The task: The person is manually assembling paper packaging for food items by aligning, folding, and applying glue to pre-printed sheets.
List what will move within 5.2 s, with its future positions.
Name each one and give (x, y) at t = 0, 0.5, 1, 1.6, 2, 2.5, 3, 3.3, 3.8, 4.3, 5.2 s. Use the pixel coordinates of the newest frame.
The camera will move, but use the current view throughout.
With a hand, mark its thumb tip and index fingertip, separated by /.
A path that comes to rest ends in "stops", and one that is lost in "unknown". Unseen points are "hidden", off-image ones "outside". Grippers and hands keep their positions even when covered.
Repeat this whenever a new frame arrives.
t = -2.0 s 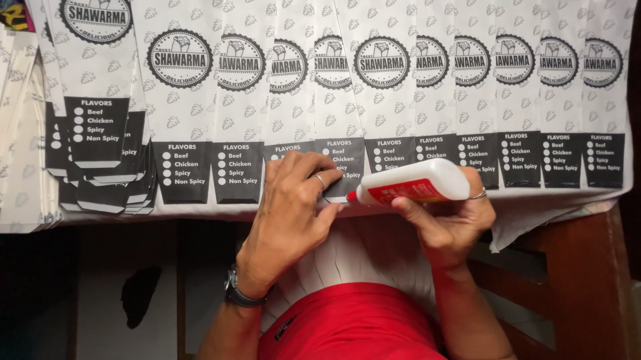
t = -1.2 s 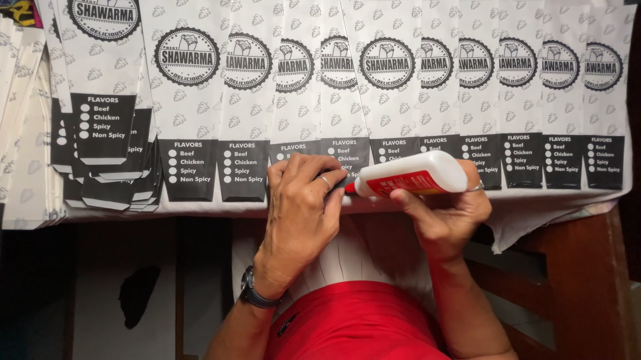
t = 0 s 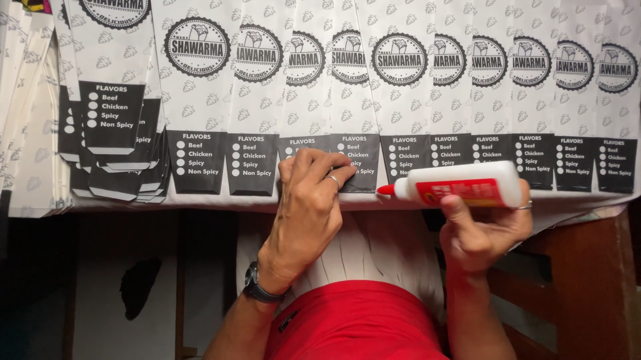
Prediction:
white glue bottle with red nozzle: (456, 187) (382, 176) (386, 175) (353, 180) (403, 177) (294, 170) (334, 166) (303, 169) (332, 167) (255, 163) (255, 164)
left hand: (322, 186)/(353, 170) (295, 197)/(297, 173) (302, 198)/(299, 175) (270, 187)/(297, 172) (254, 174)/(261, 164) (232, 206)/(244, 174) (242, 186)/(243, 176) (222, 187)/(245, 177) (214, 180)/(237, 174) (178, 194)/(181, 177) (187, 188)/(183, 178)
right hand: (447, 194)/(486, 198) (369, 192)/(401, 169) (373, 189)/(410, 165) (342, 197)/(377, 173) (397, 188)/(443, 172) (285, 191)/(315, 157) (323, 183)/(360, 161) (290, 189)/(321, 156) (320, 184)/(355, 165) (243, 183)/(271, 154) (240, 187)/(271, 156)

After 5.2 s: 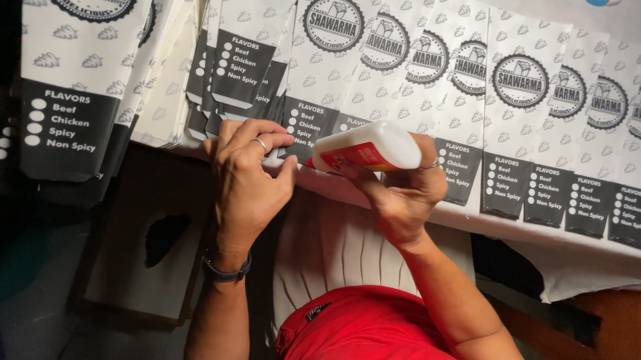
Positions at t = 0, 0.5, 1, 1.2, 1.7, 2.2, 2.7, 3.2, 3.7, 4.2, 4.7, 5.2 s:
white glue bottle with red nozzle: (365, 150) (373, 154) (373, 125) (494, 120) outside outside stops
left hand: (290, 157)/(292, 146) (272, 153)/(293, 145) (267, 148)/(296, 143) (273, 138)/(302, 129) (370, 155)/(376, 136) (592, 245)/(542, 252) outside outside outside outside outside outside
right hand: (347, 168)/(389, 145) (361, 169)/(399, 153) (359, 145)/(395, 130) (492, 132)/(507, 99) outside outside outside outside outside outside outside outside

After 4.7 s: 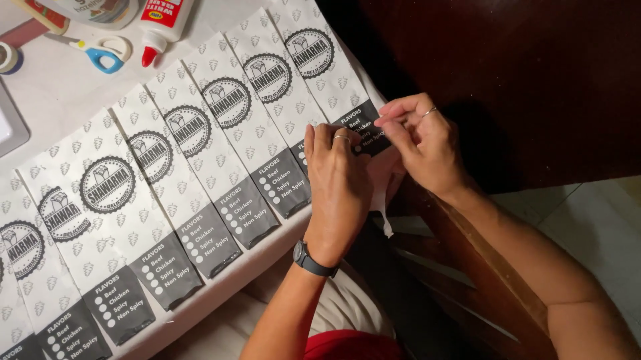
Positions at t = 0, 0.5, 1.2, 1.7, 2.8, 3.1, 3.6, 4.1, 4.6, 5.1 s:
left hand: (369, 161)/(356, 146) (349, 190)/(346, 176) (335, 190)/(329, 194) (334, 184)/(318, 182) (299, 229)/(293, 209) (297, 222)/(289, 209) (298, 215)/(293, 220) (297, 208)/(280, 208) (313, 201)/(287, 200) (250, 254)/(242, 243)
right hand: (383, 121)/(389, 113) (372, 146)/(364, 134) (353, 171)/(353, 172) (340, 157)/(354, 154) (311, 204)/(299, 194) (315, 206)/(302, 193) (314, 197)/(314, 198) (295, 194)/(304, 185) (297, 186)/(301, 182) (269, 229)/(259, 222)

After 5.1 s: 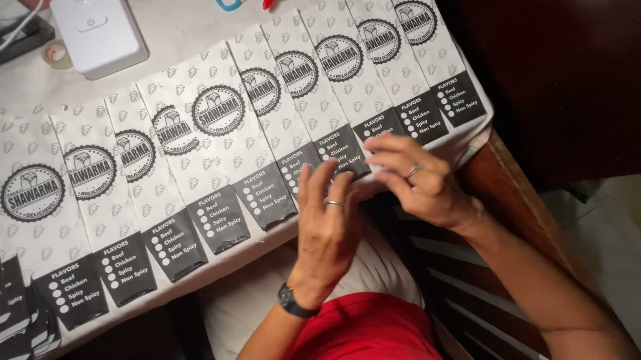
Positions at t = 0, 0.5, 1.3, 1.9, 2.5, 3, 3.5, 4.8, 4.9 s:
left hand: (355, 186)/(349, 175) (348, 190)/(347, 187) (342, 183)/(334, 182) (346, 176)/(339, 176) (303, 208)/(301, 199) (310, 200)/(303, 208) (304, 203)/(300, 210) (265, 235)/(268, 228) (267, 236)/(267, 229)
right hand: (370, 168)/(365, 160) (370, 179)/(366, 175) (349, 163)/(365, 147) (364, 157)/(366, 157) (325, 196)/(321, 187) (325, 188)/(334, 193) (312, 187)/(325, 176) (296, 218)/(286, 219) (308, 214)/(289, 221)

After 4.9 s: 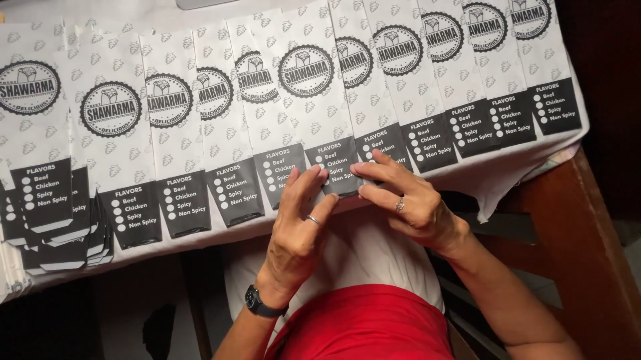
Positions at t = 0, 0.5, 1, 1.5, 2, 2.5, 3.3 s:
left hand: (332, 203)/(334, 197) (332, 187)/(325, 195) (323, 187)/(316, 193) (326, 185)/(322, 171) (282, 211)/(274, 197) (279, 205)/(275, 206) (270, 195)/(263, 188)
right hand: (376, 192)/(356, 194) (356, 178)/(363, 186) (350, 170)/(354, 161) (351, 175)/(344, 173) (296, 204)/(290, 193) (300, 197)/(305, 199) (300, 187)/(299, 185)

